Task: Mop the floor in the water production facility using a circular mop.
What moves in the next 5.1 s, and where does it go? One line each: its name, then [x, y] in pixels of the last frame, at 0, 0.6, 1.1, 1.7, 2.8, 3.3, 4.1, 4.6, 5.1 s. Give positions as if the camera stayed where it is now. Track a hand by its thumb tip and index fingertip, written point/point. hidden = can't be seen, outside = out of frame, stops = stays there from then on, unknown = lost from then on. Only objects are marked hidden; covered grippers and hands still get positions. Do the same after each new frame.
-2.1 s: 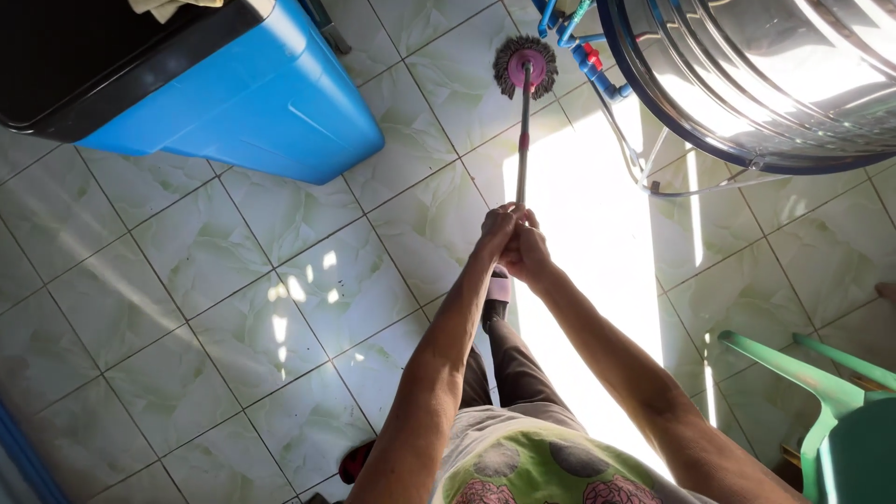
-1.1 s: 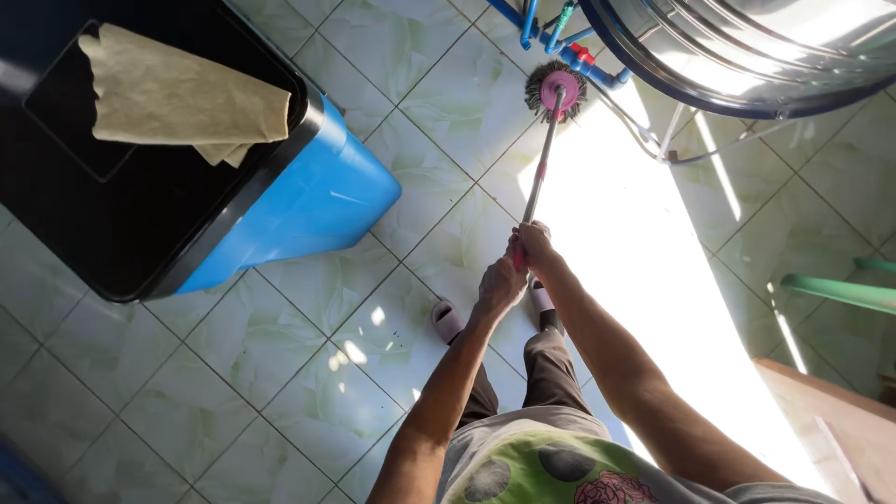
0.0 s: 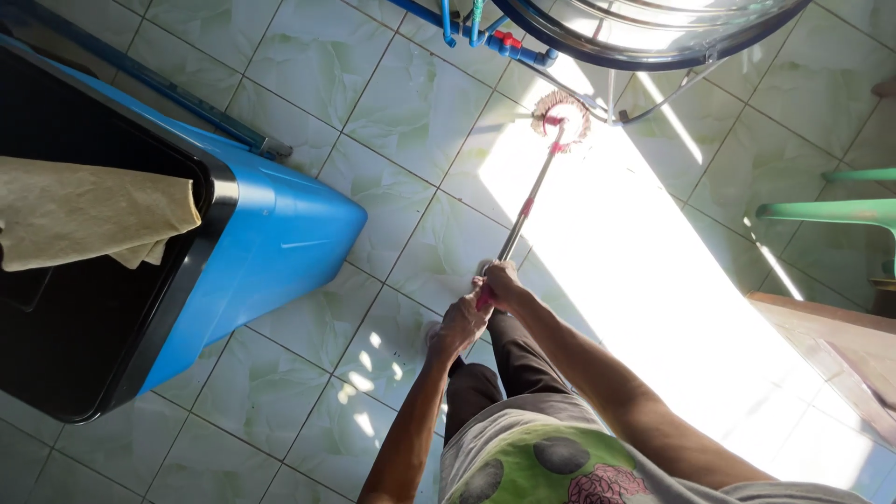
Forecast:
pink circular spin mop: [528, 204] [528, 224] [415, 251] [461, 282] [475, 299] [473, 272] [356, 162] [491, 242] [555, 275]
left hand: [494, 299]/[483, 286] [487, 319]/[477, 303] [413, 364]/[398, 344] [473, 403]/[456, 361] [537, 322]/[538, 327] [529, 290]/[531, 295] [410, 189]/[401, 172] [561, 268]/[556, 252] [621, 286]/[632, 271]
right hand: [487, 265]/[483, 264] [485, 275]/[483, 281] [407, 308]/[418, 309] [461, 329]/[463, 332] [545, 354]/[542, 361] [541, 313]/[526, 310] [417, 194]/[400, 186] [582, 283]/[561, 271] [657, 307]/[632, 300]

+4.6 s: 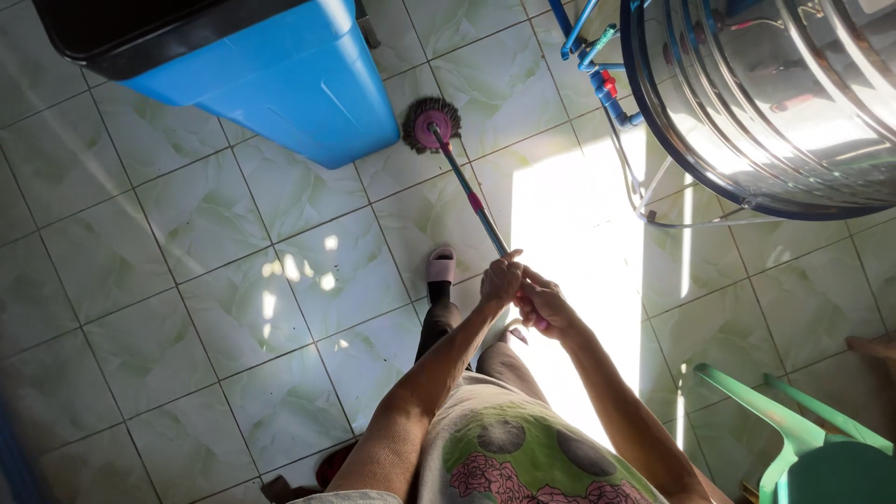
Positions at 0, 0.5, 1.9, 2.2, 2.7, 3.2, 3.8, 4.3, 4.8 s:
pink circular spin mop: [476, 203] [506, 261] [474, 230] [482, 255] [461, 192] [466, 249] [440, 268] [435, 282] [425, 297]
left hand: [514, 263]/[519, 252] [549, 309]/[566, 304] [507, 266]/[505, 268] [505, 258]/[504, 264] [493, 235]/[474, 212] [515, 291]/[488, 278] [490, 300]/[461, 290] [490, 316]/[460, 305] [486, 326]/[453, 315]
right hand: [522, 279]/[513, 262] [565, 332]/[550, 316] [513, 295]/[512, 298] [519, 320]/[522, 323] [495, 262]/[482, 253] [525, 319]/[512, 308] [499, 336]/[483, 328] [500, 349]/[485, 342] [492, 363]/[479, 362]

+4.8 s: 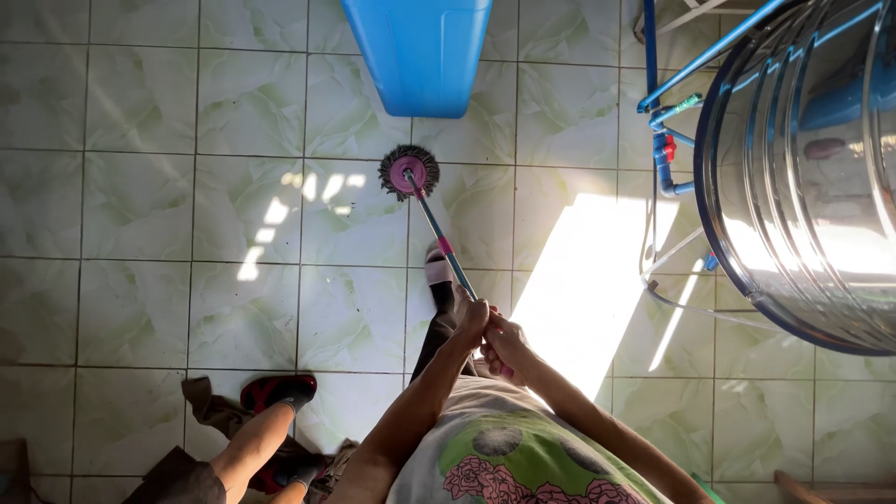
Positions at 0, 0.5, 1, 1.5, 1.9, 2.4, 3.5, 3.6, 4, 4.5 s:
pink circular spin mop: [444, 245] [428, 205] [410, 176] [461, 181] [532, 189] [452, 181] [504, 192] [529, 194] [543, 180] [526, 73]
left hand: [483, 300]/[455, 280] [472, 263]/[445, 249] [454, 220]/[440, 212] [497, 221]/[479, 214] [571, 237]/[542, 224] [496, 227]/[488, 222] [549, 240]/[535, 237] [568, 244]/[557, 242] [566, 234]/[556, 228] [537, 125]/[537, 142]
right hand: [487, 322]/[475, 316] [471, 274]/[473, 284] [454, 233]/[451, 230] [517, 239]/[513, 230] [595, 254]/[587, 244] [511, 251]/[499, 231] [571, 267]/[558, 248] [589, 269]/[576, 253] [584, 252]/[574, 238] [549, 128]/[548, 130]

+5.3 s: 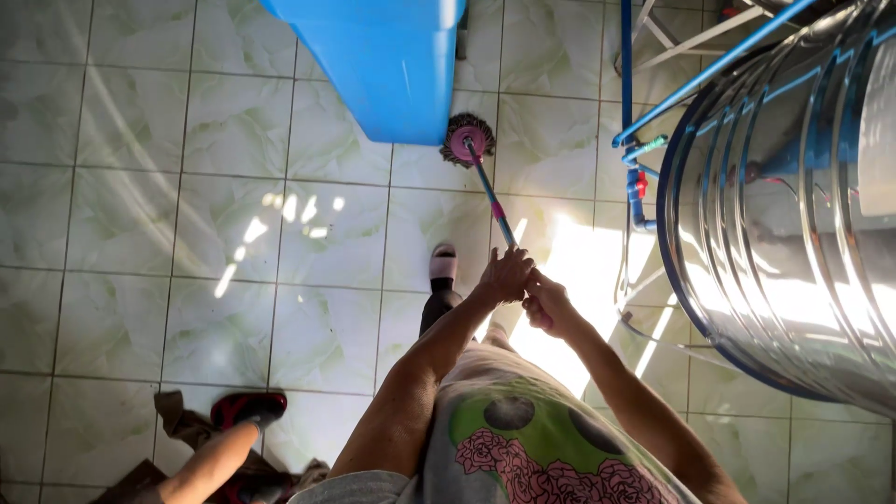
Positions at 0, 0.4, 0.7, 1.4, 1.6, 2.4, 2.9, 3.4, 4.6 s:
pink circular spin mop: [497, 210] [485, 281] [449, 258] [294, 171] [251, 162] [191, 81] [132, 84] [137, 79] outside
left hand: [522, 290]/[529, 263] [537, 346]/[529, 343] [502, 324]/[503, 315] [308, 222]/[321, 221] [262, 215]/[266, 213] [115, 98]/[128, 90] [68, 124]/[86, 120] [45, 121]/[69, 121] outside
right hand: [531, 280]/[520, 273] [548, 355]/[539, 338] [508, 324]/[501, 313] [330, 218]/[331, 218] [272, 209]/[264, 224] [238, 142]/[234, 145] [166, 149]/[151, 147] [167, 158]/[157, 160] [100, 33]/[80, 31]

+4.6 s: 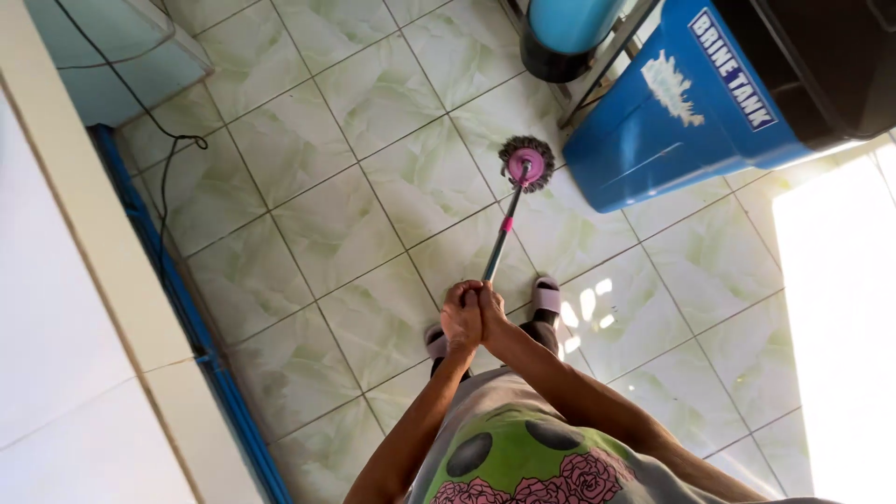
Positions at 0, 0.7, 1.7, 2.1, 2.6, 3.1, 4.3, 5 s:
pink circular spin mop: [507, 223] [520, 135] [467, 90] [429, 107] [449, 105] [478, 106] [461, 96] [463, 96]
left hand: [468, 290]/[476, 284] [482, 208]/[485, 206] [400, 147]/[404, 151] [355, 147]/[360, 152] [365, 148]/[374, 137] [397, 136]/[404, 125] [374, 114]/[382, 105] [384, 128]/[390, 121]
right hand: [487, 280]/[472, 289] [493, 203]/[488, 210] [413, 144]/[429, 154] [372, 156]/[380, 168] [384, 146]/[390, 160] [412, 142]/[417, 155] [392, 127]/[393, 139] [398, 145]/[405, 157]

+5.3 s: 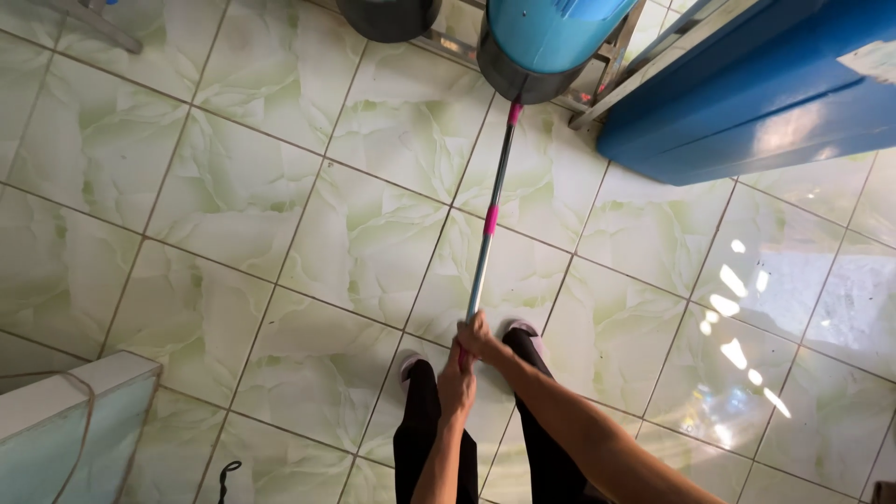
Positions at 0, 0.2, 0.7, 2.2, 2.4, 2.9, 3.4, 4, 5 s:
pink circular spin mop: [491, 220] [476, 279] [455, 248] [540, 276] [503, 247] [380, 85] [489, 175] [482, 163] [488, 153]
left hand: [468, 354]/[460, 338] [465, 426]/[453, 408] [472, 398]/[456, 383] [640, 346]/[610, 328] [602, 310]/[574, 292] [459, 145]/[461, 155] [580, 260]/[546, 250] [547, 254]/[530, 246] [530, 264]/[511, 249]
right hand: [459, 324]/[474, 322] [455, 389]/[471, 383] [459, 373]/[464, 369] [675, 381]/[672, 372] [639, 338]/[635, 334] [462, 145]/[466, 164] [580, 262]/[564, 252] [546, 251]/[533, 241] [528, 268]/[513, 255]

